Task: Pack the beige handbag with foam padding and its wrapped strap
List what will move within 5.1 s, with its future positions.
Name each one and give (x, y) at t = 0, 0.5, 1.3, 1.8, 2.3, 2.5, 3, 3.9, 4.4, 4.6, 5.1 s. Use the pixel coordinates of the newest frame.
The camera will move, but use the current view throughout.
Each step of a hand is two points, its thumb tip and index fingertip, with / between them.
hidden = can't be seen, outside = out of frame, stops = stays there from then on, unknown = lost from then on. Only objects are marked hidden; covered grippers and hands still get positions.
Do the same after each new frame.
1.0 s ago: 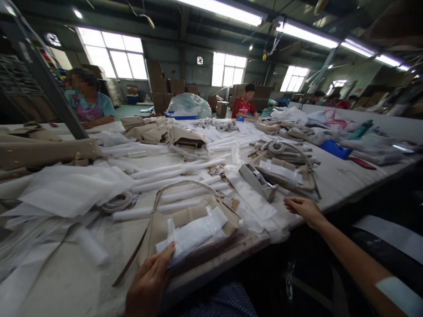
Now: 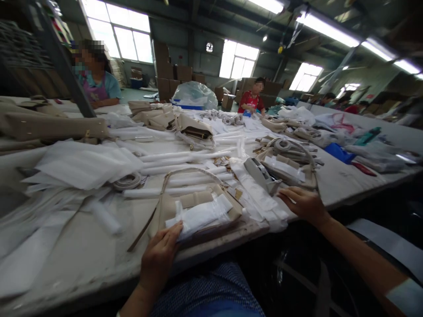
strip of clear tape: (278, 193) (186, 219) (179, 220) (180, 220) (179, 217) (179, 215) (179, 209) (178, 211) (179, 211) stops
left hand: (175, 237)/(183, 223) (174, 240)/(180, 221) (181, 236)/(185, 223) (184, 236)/(187, 224) (183, 234)/(186, 223) (183, 233)/(186, 222) (183, 232)/(187, 222) (179, 237)/(188, 222) (185, 235)/(190, 222) (180, 230)/(185, 221) (176, 167)/(176, 176)
right hand: (280, 195)/(278, 194) (192, 223)/(200, 219) (184, 220)/(183, 219) (179, 217)/(182, 212) (179, 214)/(179, 208) (179, 213)/(179, 204) (179, 202)/(175, 199) (176, 201)/(174, 196) (182, 206)/(178, 196) (188, 187)/(185, 184) (205, 173)/(203, 174)

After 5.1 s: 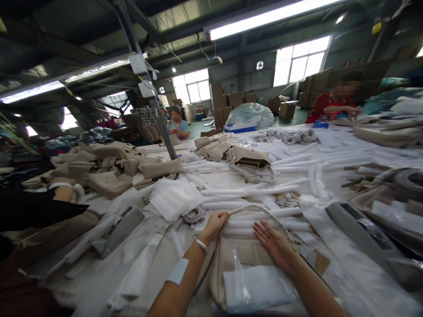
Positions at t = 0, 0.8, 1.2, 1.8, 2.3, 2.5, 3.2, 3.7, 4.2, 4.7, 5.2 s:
beige handbag with white foam padding: (254, 269) (232, 255) (223, 252) (227, 261) (230, 260) (230, 261) (230, 257) (229, 253) (232, 248) (235, 242) (232, 243)
left hand: (231, 211)/(231, 220) (233, 264)/(229, 234) (230, 253)/(229, 236) (219, 246)/(226, 239) (221, 250)/(232, 243) (221, 249)/(233, 246) (222, 268)/(224, 265) (218, 261)/(223, 247) (230, 278)/(233, 265) (239, 262)/(240, 262) (206, 252)/(210, 237)
right hand: (264, 223)/(261, 221) (257, 195)/(247, 187) (241, 238)/(229, 222) (222, 269)/(216, 254) (227, 271)/(220, 270) (227, 272)/(221, 272) (227, 274)/(224, 262) (222, 282)/(222, 254) (223, 287)/(227, 241) (266, 283)/(260, 258) (318, 251)/(312, 250)

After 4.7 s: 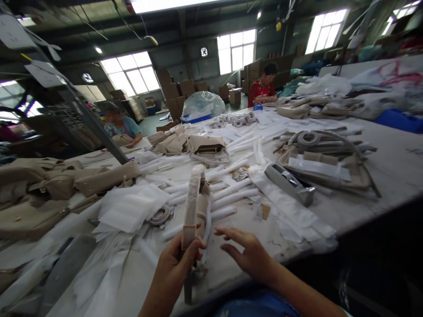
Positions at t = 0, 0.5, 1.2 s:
brown paper hang tag: (266, 211) (263, 212) (255, 214)
left hand: (198, 240)/(202, 240) (165, 246)/(171, 230) (246, 215)/(242, 197)
right hand: (226, 245)/(218, 228) (263, 204)/(260, 205) (252, 195)/(255, 202)

